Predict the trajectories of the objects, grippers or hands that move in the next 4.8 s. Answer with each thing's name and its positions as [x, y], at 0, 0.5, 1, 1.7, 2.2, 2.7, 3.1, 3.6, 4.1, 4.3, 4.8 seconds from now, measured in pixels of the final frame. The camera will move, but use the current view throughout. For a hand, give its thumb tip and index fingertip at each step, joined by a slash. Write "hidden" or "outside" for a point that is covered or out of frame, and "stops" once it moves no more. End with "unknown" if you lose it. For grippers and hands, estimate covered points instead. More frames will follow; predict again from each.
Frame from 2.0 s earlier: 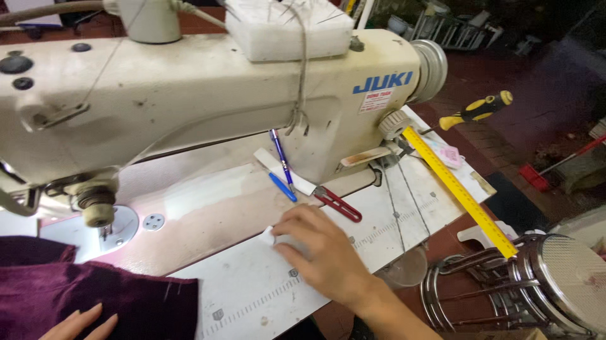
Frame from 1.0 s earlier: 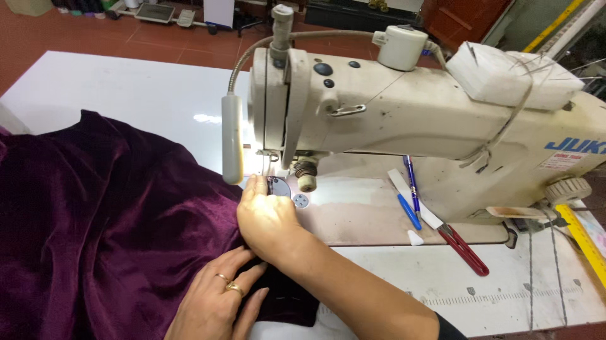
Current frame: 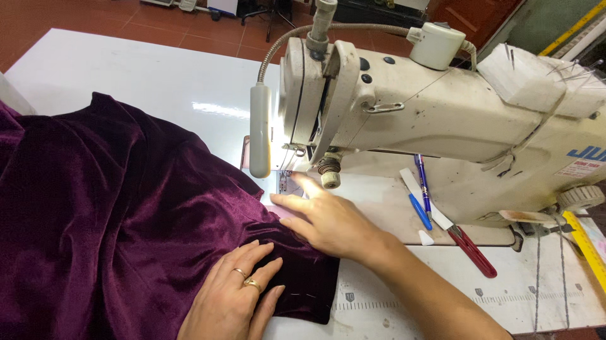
purple velvet garment: [128, 222] [128, 222] [128, 222] [128, 222] [128, 222] [128, 222] [128, 222] [128, 222] [118, 237] [119, 237] [114, 240]
left hand: [283, 288]/[280, 259] [282, 288]/[280, 260] [282, 287]/[280, 259] [282, 289]/[280, 260] [283, 289]/[281, 260] [282, 287]/[280, 259] [282, 287]/[279, 260] [284, 288]/[281, 257] [227, 237]/[209, 179] [213, 231]/[196, 179] [261, 243]/[267, 209]
right hand: [286, 214]/[274, 196] [310, 208]/[291, 198] [297, 193]/[294, 190] [345, 171]/[342, 179] [301, 195]/[286, 191] [292, 199]/[282, 197] [369, 159]/[366, 158] [353, 247]/[341, 242] [348, 271]/[336, 259] [341, 281]/[330, 271] [348, 271]/[341, 266]

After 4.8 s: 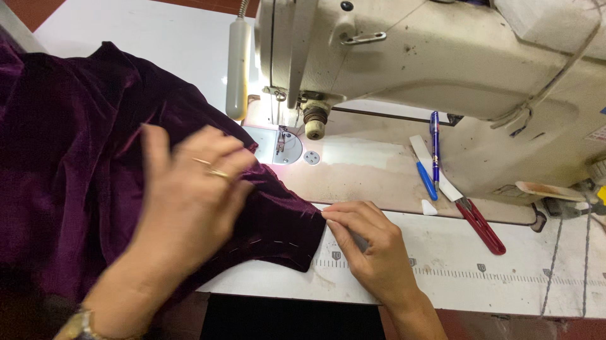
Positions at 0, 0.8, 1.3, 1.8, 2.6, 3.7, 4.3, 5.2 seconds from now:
purple velvet garment: [123, 184] [130, 179] [129, 178] [149, 166] [142, 162] [106, 179] stops
left hand: [245, 190]/[251, 156] [291, 201]/[289, 200] [283, 207]/[288, 205] [281, 206]/[290, 198] [266, 189]/[273, 183] [252, 184]/[258, 166] [259, 253]/[253, 235] [238, 239]/[226, 224]
right hand: [329, 224]/[322, 218] [335, 220]/[327, 214] [333, 220]/[326, 212] [304, 219]/[299, 182] [286, 208]/[276, 197] [287, 195]/[285, 202] [285, 190]/[288, 201] [275, 186]/[259, 177]

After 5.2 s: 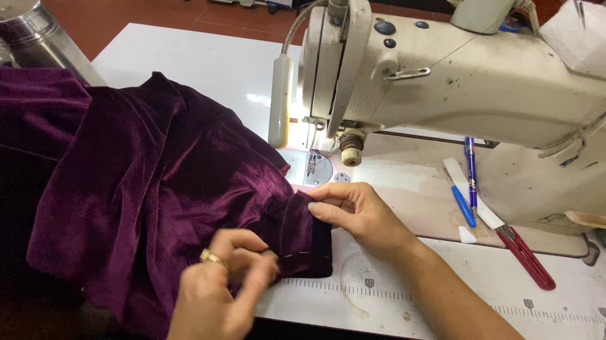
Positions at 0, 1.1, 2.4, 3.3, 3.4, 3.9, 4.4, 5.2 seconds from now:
purple velvet garment: [151, 198] [148, 198] [143, 206] [145, 203] [144, 202] [147, 197] [143, 186] [146, 199]
left hand: [273, 263]/[261, 247] [262, 219]/[257, 176] [261, 221]/[263, 182] [274, 230]/[274, 187] [269, 232]/[266, 187] [235, 276]/[213, 238] [150, 239]/[175, 216] [297, 217]/[289, 188]
right hand: [309, 210]/[293, 201] [306, 222]/[294, 218] [307, 189]/[309, 213] [299, 205]/[289, 204] [300, 202]/[292, 204] [306, 197]/[300, 201] [307, 199]/[301, 201] [300, 207]/[289, 203]

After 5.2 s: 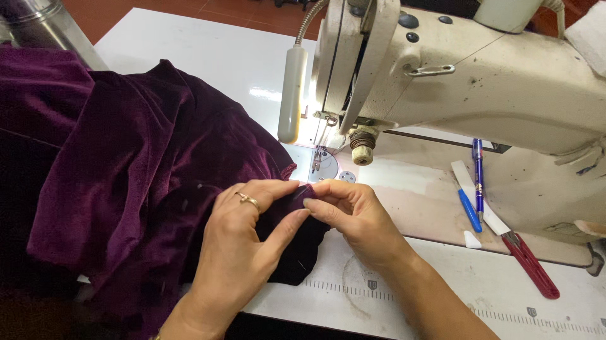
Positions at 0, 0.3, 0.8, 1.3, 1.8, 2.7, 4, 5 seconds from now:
purple velvet garment: [147, 189] [146, 188] [146, 188] [111, 199] [107, 202] [139, 191] [153, 185] [145, 191]
left hand: [303, 214]/[296, 184] [300, 209]/[291, 183] [299, 213]/[293, 192] [294, 214]/[293, 205] [286, 218]/[289, 210] [259, 255]/[252, 243] [373, 243]/[356, 191] [263, 227]/[258, 203]
right hand: [306, 204]/[294, 199] [302, 207]/[286, 197] [298, 214]/[294, 206] [301, 218]/[306, 207] [297, 224]/[281, 207] [302, 205]/[297, 201] [300, 206]/[300, 200] [298, 209]/[292, 197]

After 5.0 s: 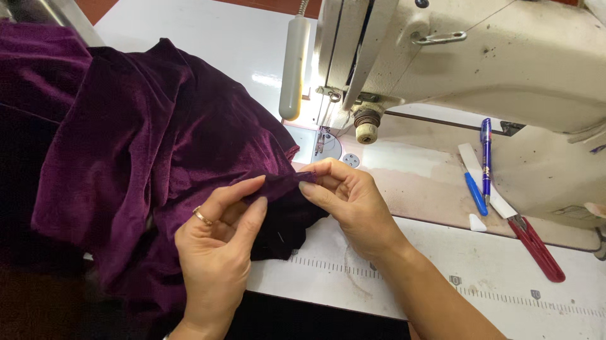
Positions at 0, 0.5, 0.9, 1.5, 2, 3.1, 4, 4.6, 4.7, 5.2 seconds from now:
left hand: [266, 204]/[261, 180] [265, 202]/[262, 175] [258, 181]/[250, 158] [277, 166]/[284, 156] [303, 223]/[311, 179] [302, 259]/[318, 249] [285, 311]/[284, 281] [297, 283]/[288, 273] [299, 281]/[289, 274] [277, 284]/[272, 287]
right hand: [301, 187]/[295, 175] [300, 187]/[295, 164] [301, 183]/[298, 160] [305, 184]/[303, 160] [390, 215]/[347, 177] [395, 211]/[343, 174] [421, 222]/[390, 216] [457, 235]/[431, 232] stops

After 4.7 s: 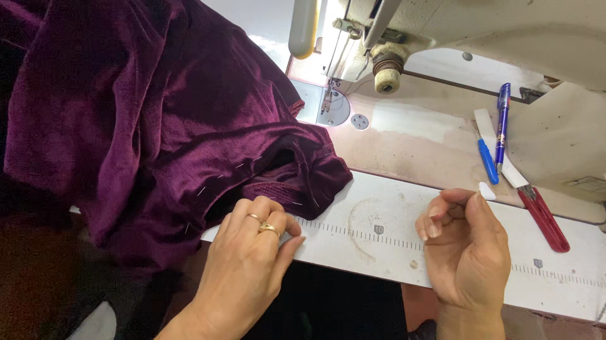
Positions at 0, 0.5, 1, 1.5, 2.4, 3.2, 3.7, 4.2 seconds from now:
purple velvet garment: [147, 121] [147, 121] [147, 121] [147, 121] [157, 104] [138, 113] stops
left hand: [302, 241]/[292, 233] [280, 242]/[275, 244] [162, 266]/[167, 282] [170, 255]/[154, 253] unknown
right hand: [474, 198]/[445, 195] [473, 198]/[444, 198] [470, 199]/[445, 198] [467, 202]/[441, 199] [323, 147]/[330, 148] [326, 139]/[335, 138] [329, 138]/[337, 136] [333, 138]/[339, 136]

